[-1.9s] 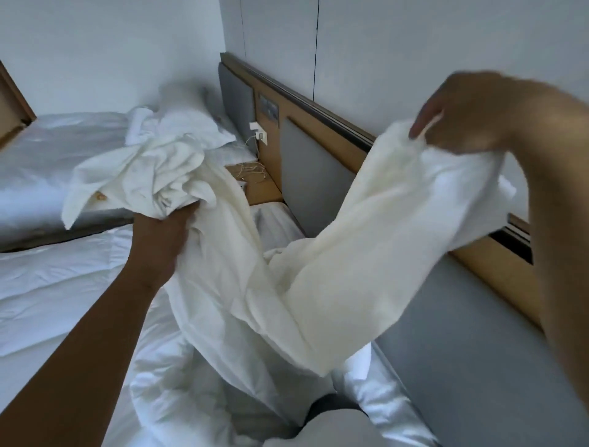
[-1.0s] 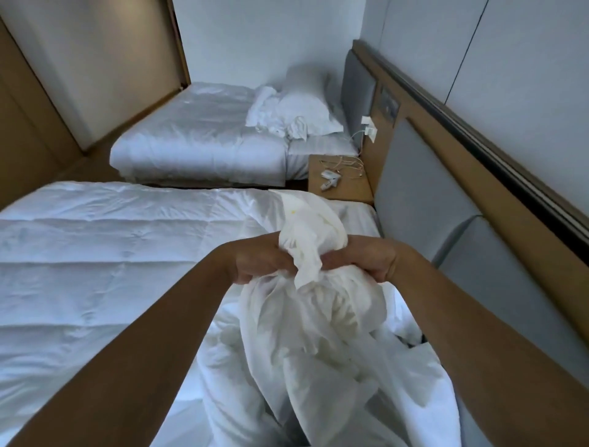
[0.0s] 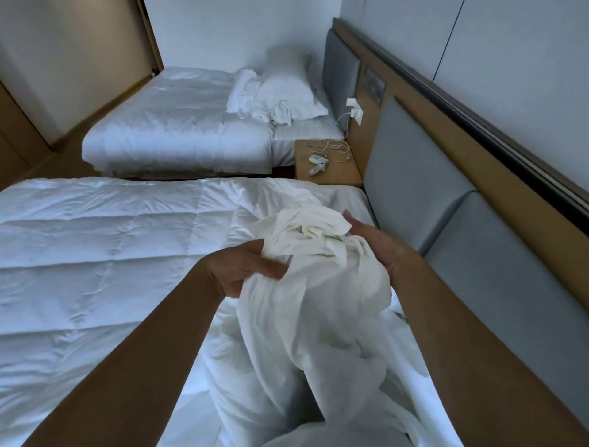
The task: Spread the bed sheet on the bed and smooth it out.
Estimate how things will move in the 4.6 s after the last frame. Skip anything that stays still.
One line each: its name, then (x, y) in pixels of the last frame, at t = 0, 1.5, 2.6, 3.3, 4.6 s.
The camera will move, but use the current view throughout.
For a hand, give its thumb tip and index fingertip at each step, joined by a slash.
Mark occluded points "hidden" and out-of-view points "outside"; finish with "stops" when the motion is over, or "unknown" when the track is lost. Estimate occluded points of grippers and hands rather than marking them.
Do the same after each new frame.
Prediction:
white sheet with gold lettering: (315, 300) (324, 309) (329, 329) (319, 336) (326, 290)
left hand: (288, 281)/(310, 262) (308, 318)/(329, 302) (320, 289)/(330, 283) (299, 296)/(315, 286) (305, 241)/(320, 229)
right hand: (330, 216)/(321, 242) (327, 254)/(318, 254) (335, 313)/(329, 298) (326, 348)/(320, 342) (330, 275)/(321, 260)

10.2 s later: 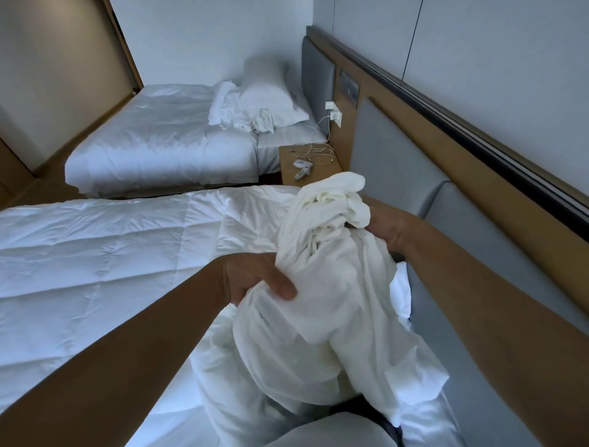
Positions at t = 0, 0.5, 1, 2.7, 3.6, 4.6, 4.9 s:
white sheet with gold lettering: (327, 286) (331, 276) (334, 269) (337, 248) (348, 258) (345, 267) (332, 280)

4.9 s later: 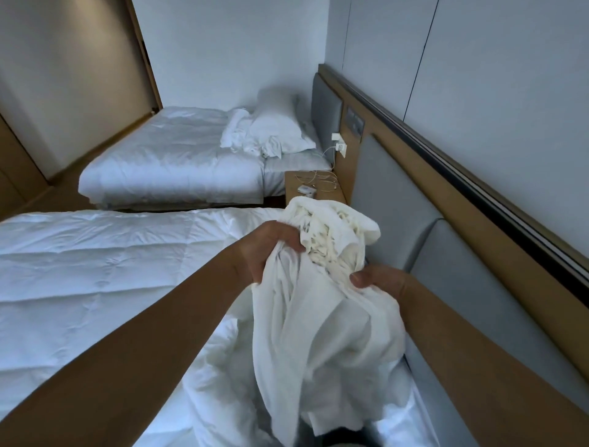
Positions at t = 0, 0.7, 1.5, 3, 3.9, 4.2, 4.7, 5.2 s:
white sheet with gold lettering: (322, 309) (339, 315) (317, 317) (306, 316) (296, 318) (287, 343) (302, 348) (287, 355)
left hand: (302, 251)/(322, 243) (317, 344)/(346, 327) (296, 272)/(311, 272) (283, 285)/(294, 276) (246, 257)/(282, 275) (294, 311)/(296, 299) (284, 354)/(293, 331) (275, 312)/(287, 295)
right hand: (361, 293)/(326, 286) (332, 245)/(331, 227) (356, 339)/(329, 322) (329, 318)/(314, 296) (330, 284)/(333, 287) (321, 299)/(318, 290) (325, 282)/(322, 289) (308, 292)/(309, 302)

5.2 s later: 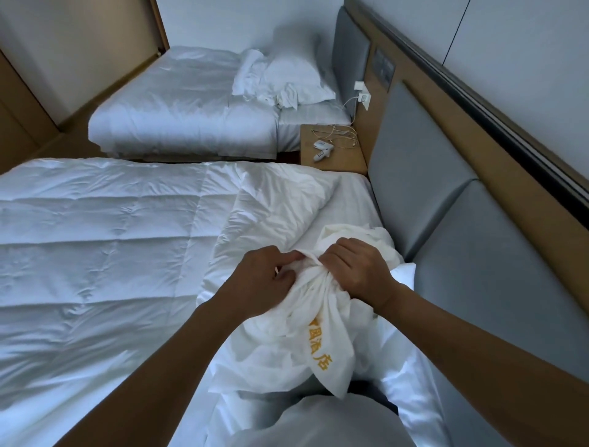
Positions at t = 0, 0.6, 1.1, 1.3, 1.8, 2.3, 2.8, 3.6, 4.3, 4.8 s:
white sheet with gold lettering: (304, 309) (300, 313) (299, 313) (302, 316) (304, 318) (315, 320) (311, 341) (278, 358) (338, 379) (357, 401)
white quilted duvet: (138, 272) (138, 272) (138, 272) (138, 272) (138, 272) (138, 272) (138, 272) (138, 272) (138, 272) (142, 341)
left hand: (293, 267)/(306, 250) (290, 266)/(306, 255) (299, 285)/(309, 262) (304, 287)/(302, 266) (292, 275)/(293, 275) (302, 283)/(305, 276) (288, 296)/(283, 314) (260, 328)/(269, 310) (299, 442)/outside (229, 427)/(233, 430)
right hand: (328, 248)/(329, 258) (318, 256)/(313, 254) (321, 250)/(323, 264) (326, 254)/(325, 266) (329, 254)/(324, 264) (333, 251)/(334, 264) (333, 274)/(329, 280) (311, 292)/(307, 306) (390, 361)/(394, 370) (381, 395)/(388, 406)

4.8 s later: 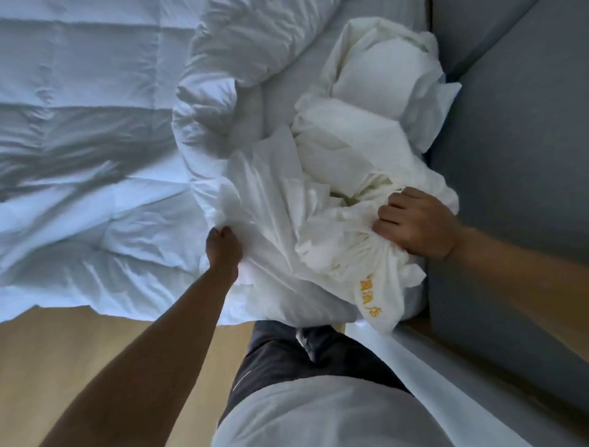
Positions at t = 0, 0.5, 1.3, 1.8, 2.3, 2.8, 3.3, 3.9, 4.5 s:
white sheet with gold lettering: (354, 217) (330, 251) (303, 242) (326, 233) (317, 239) (311, 233) (307, 234) (306, 237) (321, 240)
white quilted duvet: (120, 147) (86, 81) (101, 72) (101, 54) (116, 45) (108, 37) (107, 44) (113, 45) (110, 50)
left hand: (223, 230)/(228, 234) (122, 69)/(128, 80) (288, 201)/(304, 185) (324, 209)/(339, 174) (319, 207)/(293, 204) (316, 214)/(304, 216) (287, 214)/(295, 208) (309, 200)/(294, 200) (320, 214)/(311, 215)
right hand: (382, 213)/(387, 223) (348, 218)/(353, 231) (336, 217)/(337, 234) (355, 209)/(353, 220) (350, 214)/(347, 222) (343, 204)/(337, 195) (326, 207)/(321, 196) (337, 206)/(334, 197) (349, 242)/(342, 243)

